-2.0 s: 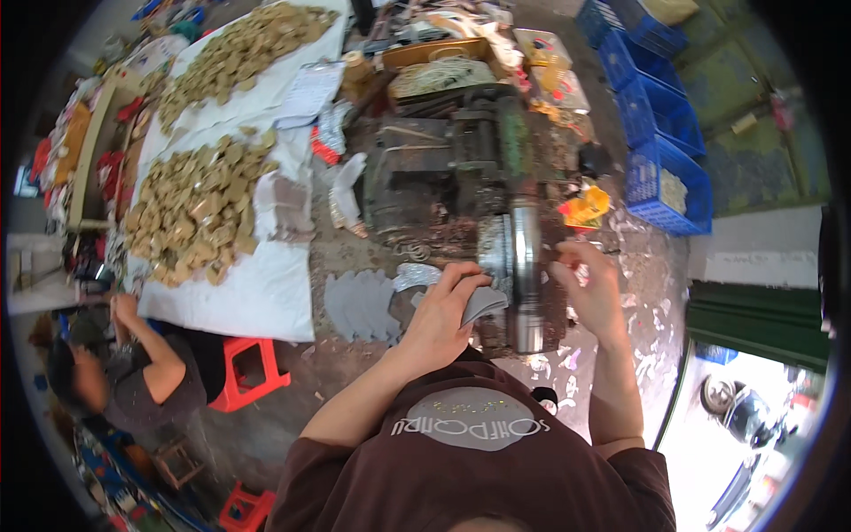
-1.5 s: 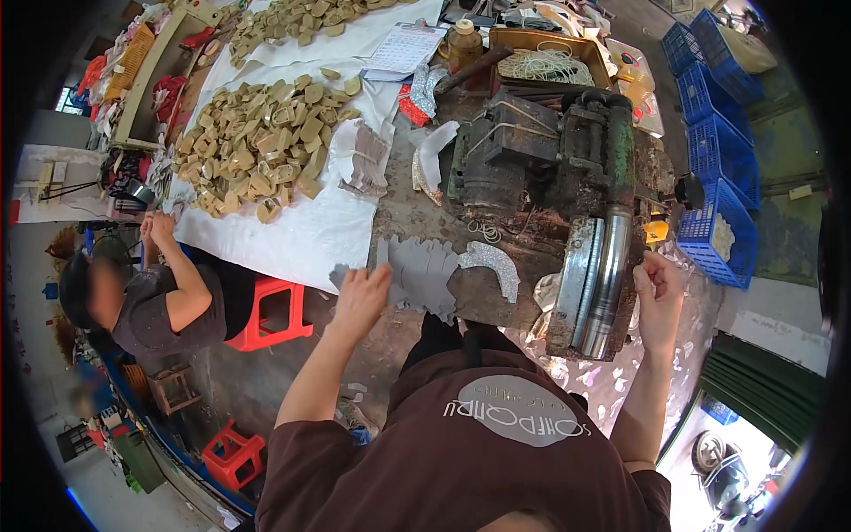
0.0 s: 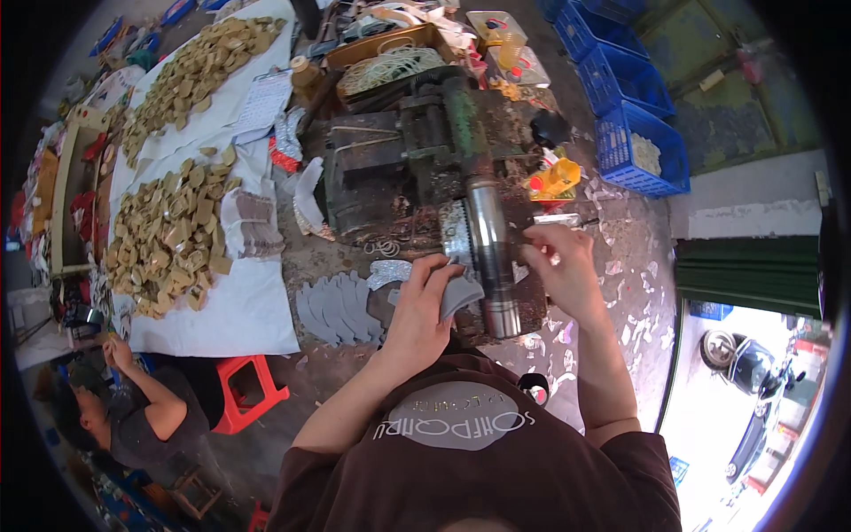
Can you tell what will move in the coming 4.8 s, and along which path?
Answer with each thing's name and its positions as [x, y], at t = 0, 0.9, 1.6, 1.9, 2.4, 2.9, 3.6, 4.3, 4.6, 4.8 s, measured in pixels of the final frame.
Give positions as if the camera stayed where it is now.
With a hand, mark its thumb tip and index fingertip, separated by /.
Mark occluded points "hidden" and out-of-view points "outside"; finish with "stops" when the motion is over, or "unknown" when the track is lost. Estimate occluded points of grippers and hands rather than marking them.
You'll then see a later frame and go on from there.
stack of grey glittery fabric pieces: [459, 294] [317, 308] [373, 276] [469, 308] [306, 302] [329, 323] [401, 293] [384, 274] [445, 301] [470, 302]
curved glittery fabric piece: hidden hidden [526, 255] [524, 269] [339, 276] hidden hidden hidden hidden hidden
curved glittery fabric piece: hidden hidden hidden hidden hidden hidden hidden [498, 267] [528, 264] [517, 273]
left hand: [443, 311]/[455, 270] [344, 318]/[341, 287] [398, 277]/[392, 253] [456, 319]/[467, 275] [314, 316]/[310, 285] [328, 335]/[329, 312] [428, 298]/[437, 253] [410, 275]/[405, 247] [440, 315]/[442, 274] [459, 320]/[464, 278]
right hand: [527, 251]/[529, 237] [490, 281]/[491, 257] [536, 250]/[541, 239] [530, 259]/[529, 258] [539, 246]/[540, 226] [539, 252]/[538, 236] [440, 292]/[452, 281] [505, 270]/[517, 264] [540, 258]/[542, 255] [524, 251]/[524, 242]

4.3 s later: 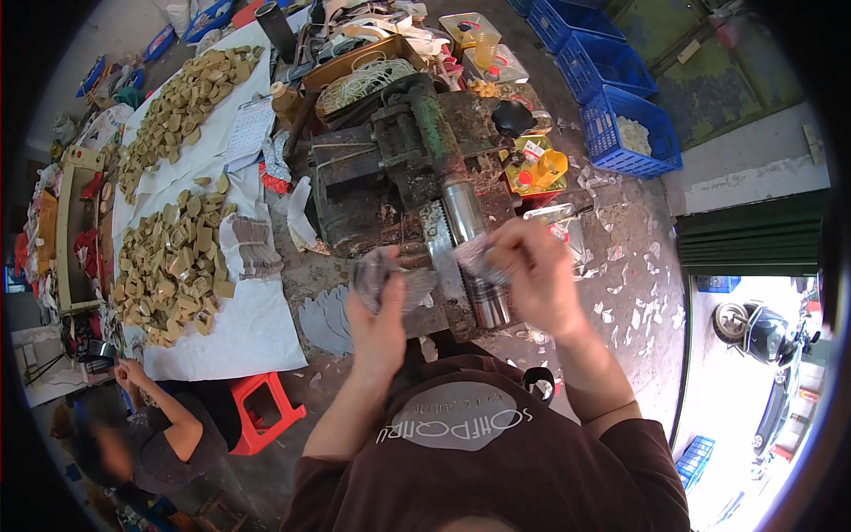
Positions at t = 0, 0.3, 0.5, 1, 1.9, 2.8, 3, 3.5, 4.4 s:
stack of grey glittery fabric pieces: [372, 278] [437, 299] [461, 298] [294, 340] [386, 297] [455, 294] [335, 304] [348, 344] [366, 279]
curved glittery fabric piece: [477, 258] [515, 255] [504, 265] hidden hidden hidden hidden hidden hidden
curved glittery fabric piece: hidden hidden hidden hidden hidden [508, 259] [387, 282] hidden hidden
left hand: [397, 276]/[390, 251] [434, 314]/[431, 273] [453, 317]/[452, 275] [323, 354]/[327, 328] [414, 309]/[416, 265] [443, 313]/[453, 270] [346, 319]/[347, 286] [345, 360]/[352, 339] [391, 283]/[388, 255]
right hand: [486, 261]/[496, 253] [527, 248]/[528, 244] [508, 242]/[507, 233] [525, 232]/[527, 208] [423, 299]/[431, 290] [513, 240]/[508, 226] [526, 231]/[528, 209] [527, 227]/[529, 209] [518, 244]/[518, 230]

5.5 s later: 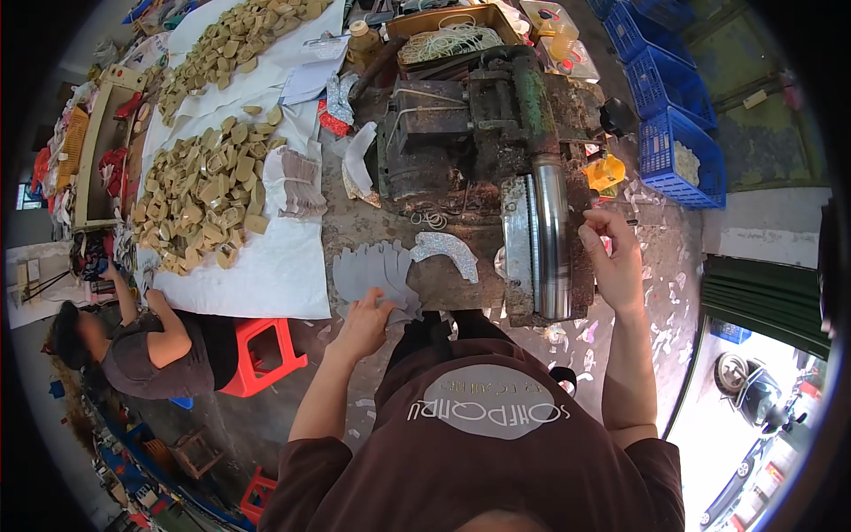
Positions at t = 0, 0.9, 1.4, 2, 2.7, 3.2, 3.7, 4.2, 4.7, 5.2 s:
stack of grey glittery fabric pieces: [394, 309] [442, 246] [486, 276] [498, 311] [373, 278] [438, 272] [451, 261] [526, 280] [348, 275] [431, 270]
curved glittery fabric piece: hidden [584, 230] [518, 275] hidden hidden hidden hidden hidden hidden hidden
curved glittery fabric piece: hidden hidden hidden hidden hidden hidden [502, 256] [568, 264] hidden hidden
left hand: [377, 322]/[389, 303] [467, 255]/[470, 231] [470, 291]/[486, 254] [488, 319]/[510, 291] [370, 285]/[372, 268] [446, 276]/[472, 242] [480, 261]/[485, 238] [507, 293]/[521, 252] [379, 292]/[387, 270] [438, 276]/[452, 248]
right hand: [583, 231]/[586, 214] [596, 239]/[600, 233] [576, 242]/[578, 223] [577, 235]/[583, 214] [591, 237]/[595, 218] [482, 294]/[485, 266] [525, 270]/[529, 266] [575, 242]/[574, 239] [587, 234]/[590, 221] [516, 277]/[522, 251]

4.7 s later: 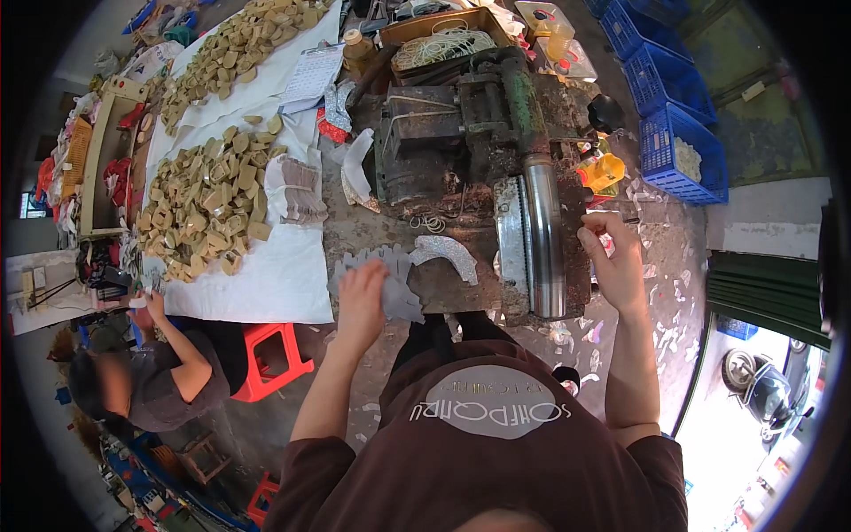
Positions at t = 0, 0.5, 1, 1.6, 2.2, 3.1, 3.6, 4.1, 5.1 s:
stack of grey glittery fabric pieces: [348, 279] [426, 272] [435, 246] [460, 269] [412, 298] [500, 274] [388, 257] [410, 307] [464, 266]
curved glittery fabric piece: hidden hidden [547, 248] [501, 270] hidden hidden hidden hidden hidden
curved glittery fabric piece: hidden hidden hidden hidden hidden [583, 241] [442, 250] hidden hidden
left hand: [379, 296]/[387, 274] [433, 278]/[447, 250] [460, 250]/[462, 233] [453, 285]/[465, 251] [408, 306]/[416, 282] [490, 281]/[500, 246] [391, 272]/[397, 242] [395, 312]/[403, 291] [491, 272]/[499, 237]
right hand: [582, 232]/[586, 219] [510, 277]/[514, 251] [555, 252]/[560, 244] [574, 235]/[577, 219] [574, 239]/[579, 220] [597, 238]/[596, 234] [585, 233]/[587, 216] [583, 234]/[586, 216] [494, 271]/[502, 260]

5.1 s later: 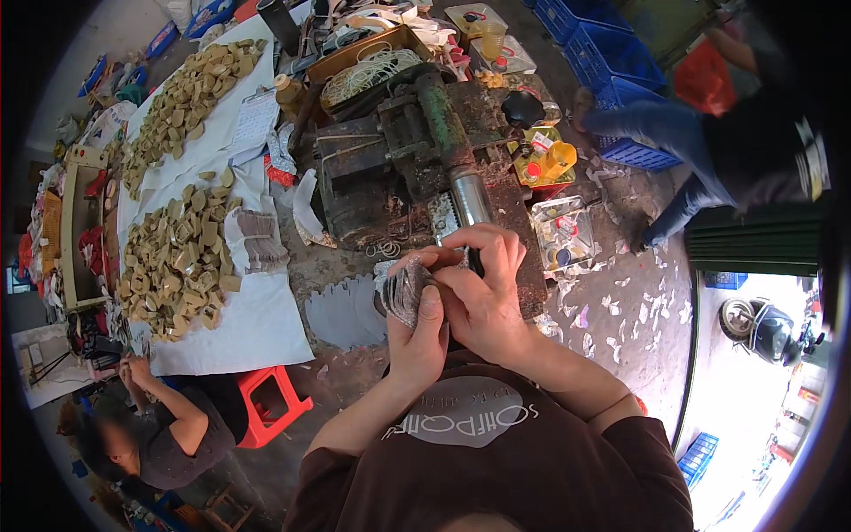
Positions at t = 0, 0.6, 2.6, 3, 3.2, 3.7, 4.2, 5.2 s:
stack of grey glittery fabric pieces: [404, 291] [409, 292] [413, 283] [419, 285] [421, 284] [421, 285] [365, 282] [399, 296]
left hand: [428, 293]/[434, 256] [430, 292]/[433, 256] [432, 285]/[435, 260] [437, 291]/[444, 261] [436, 290]/[441, 262] [438, 285]/[443, 261] [386, 276]/[394, 252] [401, 301]/[436, 249]
right hand: [437, 290]/[439, 279] [434, 287]/[447, 278] [451, 284]/[461, 272] [448, 284]/[459, 276] [450, 285]/[461, 279] [454, 285]/[461, 273] [591, 219]/[595, 214] [438, 295]/[439, 270]

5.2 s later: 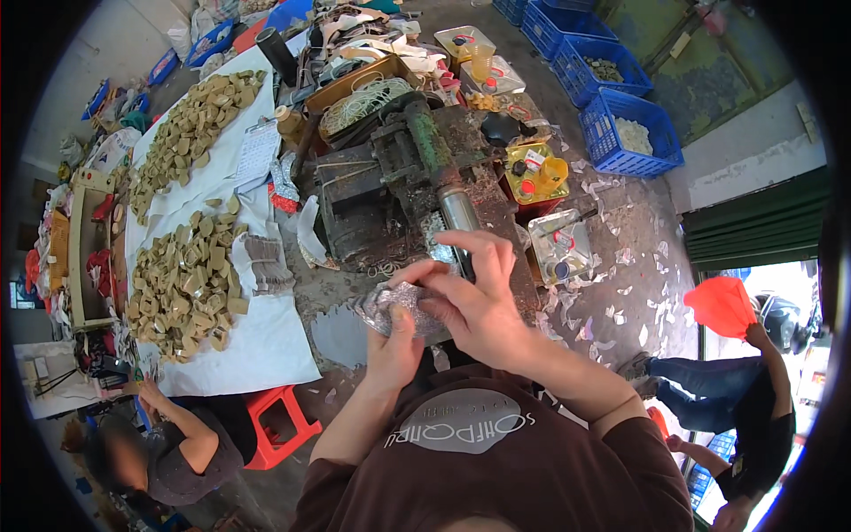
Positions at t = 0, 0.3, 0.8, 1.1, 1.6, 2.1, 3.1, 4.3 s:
stack of grey glittery fabric pieces: [394, 306] [392, 304] [365, 289] [465, 310] [320, 329] [357, 329] [466, 307] [365, 341]
curved glittery fabric piece: hidden hidden [505, 234] [505, 269] [354, 290] hidden hidden hidden
left hand: [394, 309]/[427, 263] [420, 301]/[427, 271] [391, 294]/[391, 273] [449, 321]/[454, 278] [334, 335]/[329, 313] [372, 337]/[374, 313] [449, 322]/[453, 275] [361, 350]/[374, 340]
right hand: [431, 305]/[429, 281] [427, 299]/[430, 292] [520, 238]/[520, 225] [503, 250]/[502, 247] [517, 236]/[517, 210] [487, 274]/[484, 255] [502, 251]/[499, 245] [521, 232]/[520, 215]

